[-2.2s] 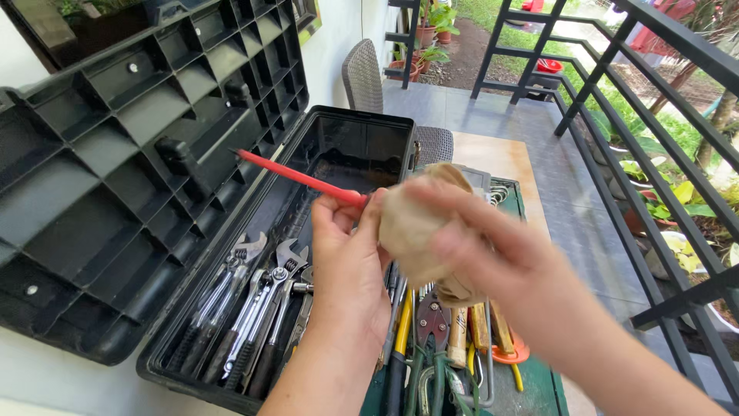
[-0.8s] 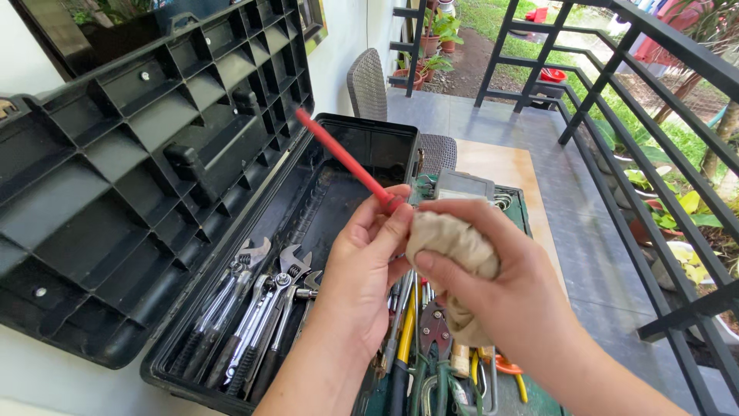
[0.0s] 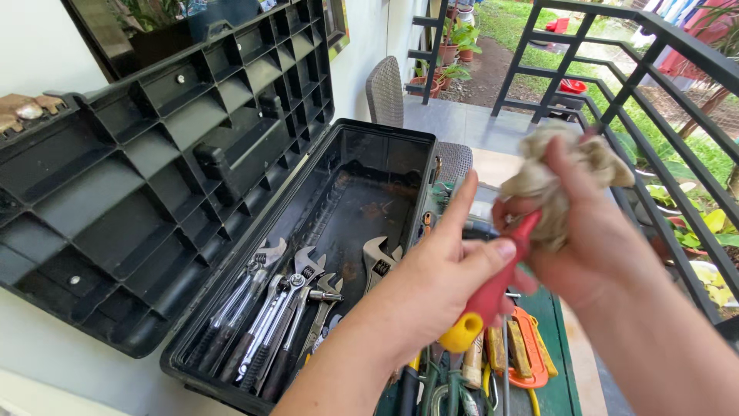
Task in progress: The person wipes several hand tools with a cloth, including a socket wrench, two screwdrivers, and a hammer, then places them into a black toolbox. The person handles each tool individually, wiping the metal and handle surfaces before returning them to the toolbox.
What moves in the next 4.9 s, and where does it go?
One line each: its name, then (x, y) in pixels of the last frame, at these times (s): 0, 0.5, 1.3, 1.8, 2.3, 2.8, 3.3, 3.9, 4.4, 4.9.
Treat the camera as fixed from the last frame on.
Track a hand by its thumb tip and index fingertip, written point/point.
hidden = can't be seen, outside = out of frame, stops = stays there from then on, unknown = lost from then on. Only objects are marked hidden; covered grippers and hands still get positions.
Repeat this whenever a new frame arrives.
red screwdriver with yellow end: (522, 233) (484, 209) (468, 213) (535, 255) (524, 235) (511, 204) (556, 260) (562, 252) (415, 176) (319, 214)
beige cloth: (554, 179) (573, 192) (531, 199) (635, 140) (585, 154) (524, 197) (673, 131) (655, 143) (447, 220) (421, 305)
left hand: (510, 243)/(473, 187) (487, 222)/(468, 227) (447, 215)/(456, 226) (514, 253)/(515, 270) (499, 238)/(513, 258) (492, 224)/(506, 240) (529, 257)/(551, 300) (529, 258)/(560, 314) (399, 190)/(424, 169) (310, 216)/(342, 206)
right hand: (561, 147)/(541, 156) (605, 149)/(568, 159) (545, 175)/(518, 166) (667, 99)/(692, 72) (582, 114)/(577, 115) (568, 162)/(514, 165) outside/(699, 84) (681, 118)/(667, 112) (435, 256)/(448, 163) (417, 328)/(385, 281)

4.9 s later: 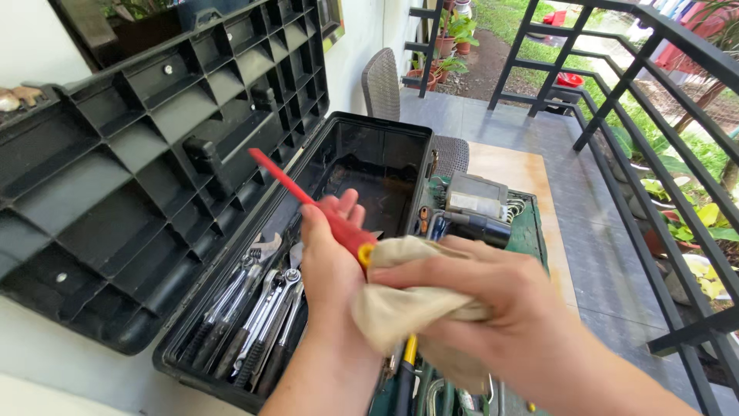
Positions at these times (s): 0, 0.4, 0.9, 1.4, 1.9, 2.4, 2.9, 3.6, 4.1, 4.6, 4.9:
red screwdriver with yellow end: (314, 208) (409, 189) (453, 213) (496, 241) (463, 186) (527, 239) (401, 187) (349, 309) (355, 327) (363, 349) (363, 349)
beige cloth: (416, 300) (400, 236) (466, 191) (531, 175) (572, 151) (665, 120) (434, 241) (555, 279) (538, 286) (533, 287) (555, 289)
left hand: (305, 210)/(338, 200) (397, 213)/(427, 206) (440, 205)/(440, 203) (485, 223)/(487, 235) (438, 201)/(459, 216) (494, 231)/(508, 259) (383, 204)/(413, 207) (355, 316)/(336, 326) (360, 360)/(336, 332) (365, 360)/(338, 318) (364, 373)/(335, 334)
right hand: (412, 324)/(380, 276) (409, 271)/(384, 243) (473, 200)/(481, 137) (529, 155)/(536, 123) (622, 106)/(579, 96) (704, 40)/(681, 46) (410, 240)/(407, 192) (554, 244)/(541, 227) (536, 249)/(522, 235) (533, 248)/(519, 239) (555, 248)/(540, 246)

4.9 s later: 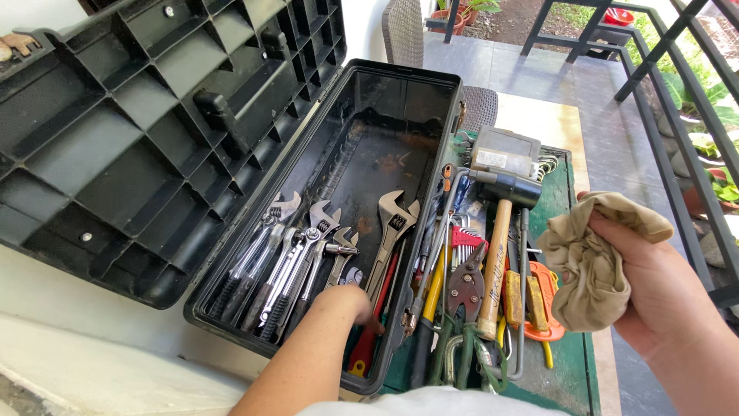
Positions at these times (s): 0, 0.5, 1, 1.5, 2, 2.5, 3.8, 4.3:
beige cloth: (593, 259) (588, 262) (636, 307) (662, 343) (590, 148) (565, 245) outside outside
gray L-shaped socket wrench: (439, 240) (439, 240) (439, 240) (428, 241) (563, 124) (533, 98) (591, 197) (623, 138)
left hand: (381, 333)/(352, 295) (396, 211)/(380, 208) (483, 160)/(485, 162) (477, 191)/(484, 179) (607, 83)/(603, 61) outside (539, 212)/(538, 242) (546, 175)/(569, 213)
right hand: (598, 215)/(579, 212) (594, 229)/(577, 228) (652, 270)/(619, 263) (683, 308)/(645, 302) (623, 136)/(592, 121) (540, 244)/(549, 191) (709, 169)/(690, 154) (705, 99)/outside

